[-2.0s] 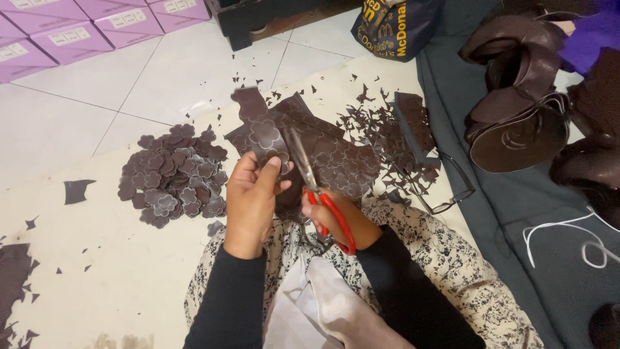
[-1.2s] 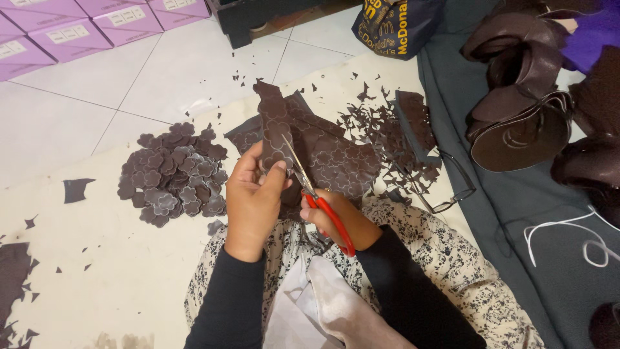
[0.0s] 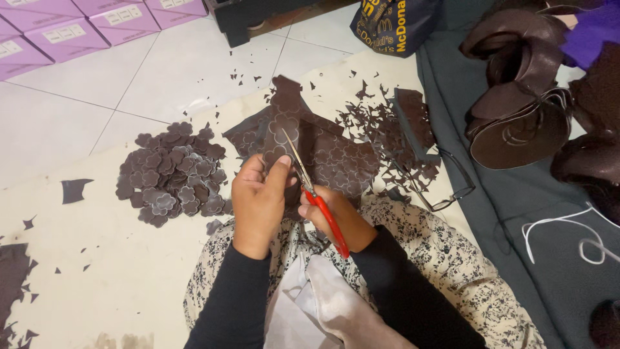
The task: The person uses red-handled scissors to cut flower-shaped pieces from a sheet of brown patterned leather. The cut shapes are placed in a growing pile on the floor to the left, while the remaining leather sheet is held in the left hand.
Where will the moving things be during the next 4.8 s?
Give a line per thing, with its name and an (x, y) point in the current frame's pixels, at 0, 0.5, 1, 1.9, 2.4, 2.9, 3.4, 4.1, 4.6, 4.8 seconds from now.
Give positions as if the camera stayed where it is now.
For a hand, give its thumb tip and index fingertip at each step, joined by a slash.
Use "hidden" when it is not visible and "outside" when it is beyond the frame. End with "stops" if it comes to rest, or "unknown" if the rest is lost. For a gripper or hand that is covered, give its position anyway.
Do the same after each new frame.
brown leather strip with flower outlines: (285, 125) (291, 117) (292, 135) (297, 140) (294, 145) (292, 132) (290, 123) (291, 133) (296, 134) (302, 137)
right hand: (303, 209)/(308, 212) (303, 207)/(309, 211) (307, 211)/(318, 212) (306, 214)/(321, 214) (303, 218)/(318, 216) (307, 211)/(315, 212) (305, 208)/(313, 210) (304, 212)/(311, 216) stops

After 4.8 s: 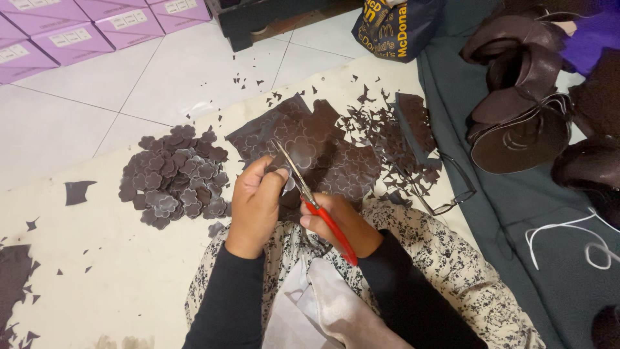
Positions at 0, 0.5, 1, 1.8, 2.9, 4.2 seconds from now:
brown leather strip with flower outlines: (304, 142) (306, 144) (311, 149) (314, 153) (319, 155) (315, 150)
left hand: (281, 171)/(289, 173) (278, 174)/(288, 170) (282, 174)/(286, 157) (275, 170)/(285, 169) (277, 171)/(286, 174) (284, 170)/(290, 168)

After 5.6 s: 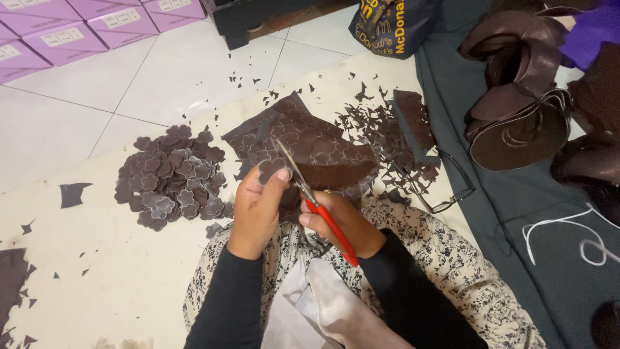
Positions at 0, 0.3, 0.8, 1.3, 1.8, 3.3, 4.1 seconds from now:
right hand: (301, 218)/(314, 221) (302, 218)/(312, 220) (301, 222)/(313, 221) (302, 223)/(313, 221) (306, 220)/(320, 223) (305, 220)/(322, 226) (306, 224)/(325, 227)

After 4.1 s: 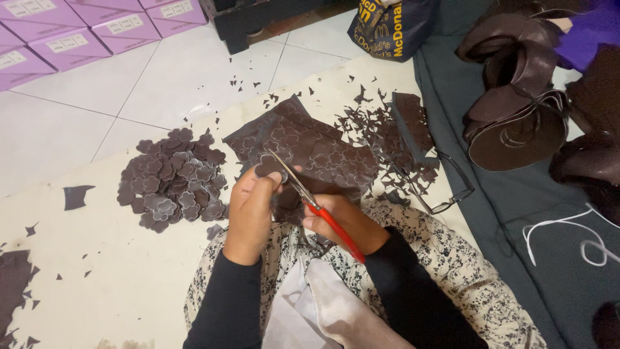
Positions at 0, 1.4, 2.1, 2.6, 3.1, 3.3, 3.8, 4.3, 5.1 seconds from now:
red-handled scissors: (312, 202) (308, 200) (310, 199) (308, 202) (318, 195) (352, 177) (334, 176) (341, 170) (331, 180)
brown leather strip with flower outlines: (320, 186) (320, 176) (332, 176) (326, 179) (329, 185) (305, 182) (312, 197) (318, 210) (303, 188)
left hand: (273, 175)/(289, 171) (281, 177)/(289, 172) (294, 176)/(289, 165) (279, 179)/(285, 165) (288, 174)/(279, 168) (281, 172)/(273, 168) (229, 166)/(221, 172) (303, 187)/(308, 177) (286, 191)/(283, 180)
right hand: (305, 224)/(324, 227) (301, 219)/(308, 225) (299, 214)/(304, 220) (298, 217)/(305, 224) (322, 208)/(318, 228) (325, 200)/(333, 199) (320, 190)/(331, 187) (321, 188)/(322, 184) (317, 197)/(323, 190)

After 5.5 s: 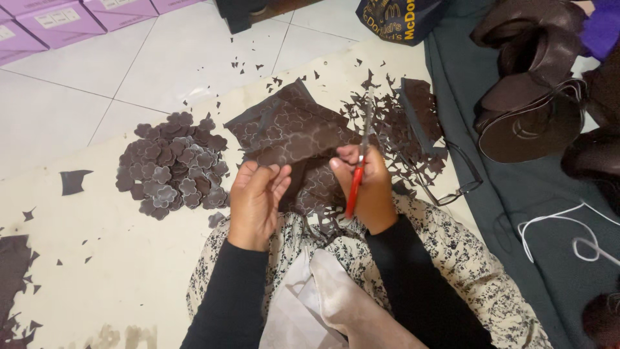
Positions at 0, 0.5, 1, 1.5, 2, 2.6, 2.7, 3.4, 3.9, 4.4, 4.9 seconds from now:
red-handled scissors: (360, 163) (376, 157) (325, 181) (318, 195) stops
brown leather strip with flower outlines: (298, 147) (332, 151) (278, 122) (292, 126) (289, 125) (290, 127) (290, 127) (301, 138) (306, 137) (311, 143) (309, 150)
left hand: (271, 169)/(261, 168) (315, 183)/(312, 170) (268, 155)/(270, 151) (285, 160)/(284, 155) (284, 161)/(283, 157) (280, 159)/(280, 154) (280, 159)/(279, 156) (281, 166)/(281, 162) (279, 155)/(286, 157) (283, 160)/(289, 161) (281, 163)/(285, 169)
right hand: (333, 162)/(346, 156) (336, 168)/(344, 172) (302, 202)/(313, 198) (300, 209)/(308, 212) (301, 200)/(309, 211) (303, 201)/(319, 216) (302, 201)/(318, 216) (306, 204)/(324, 216) (298, 200)/(313, 210) (303, 202)/(314, 211) (308, 203)/(327, 216)

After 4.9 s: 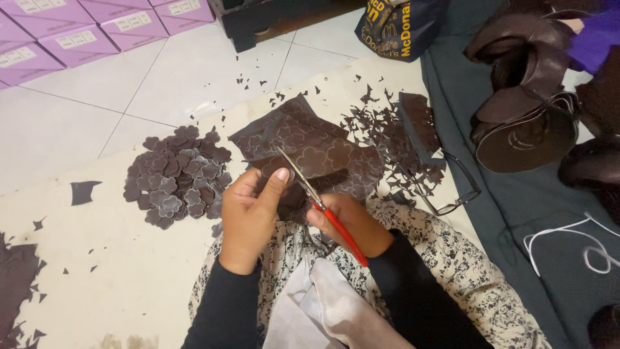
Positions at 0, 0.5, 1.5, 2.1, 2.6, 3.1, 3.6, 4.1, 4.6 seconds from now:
brown leather strip with flower outlines: (310, 161) (314, 166) (306, 149) (305, 160) (306, 162) (312, 154) (317, 165) (313, 170) (311, 179)
right hand: (309, 213)/(327, 225) (307, 217)/(317, 223) (308, 210)/(322, 226) (307, 219)/(324, 228) (306, 219)/(325, 229) (300, 211)/(310, 221) (306, 210)/(321, 223) (300, 219)/(307, 226) (302, 223)/(316, 228)

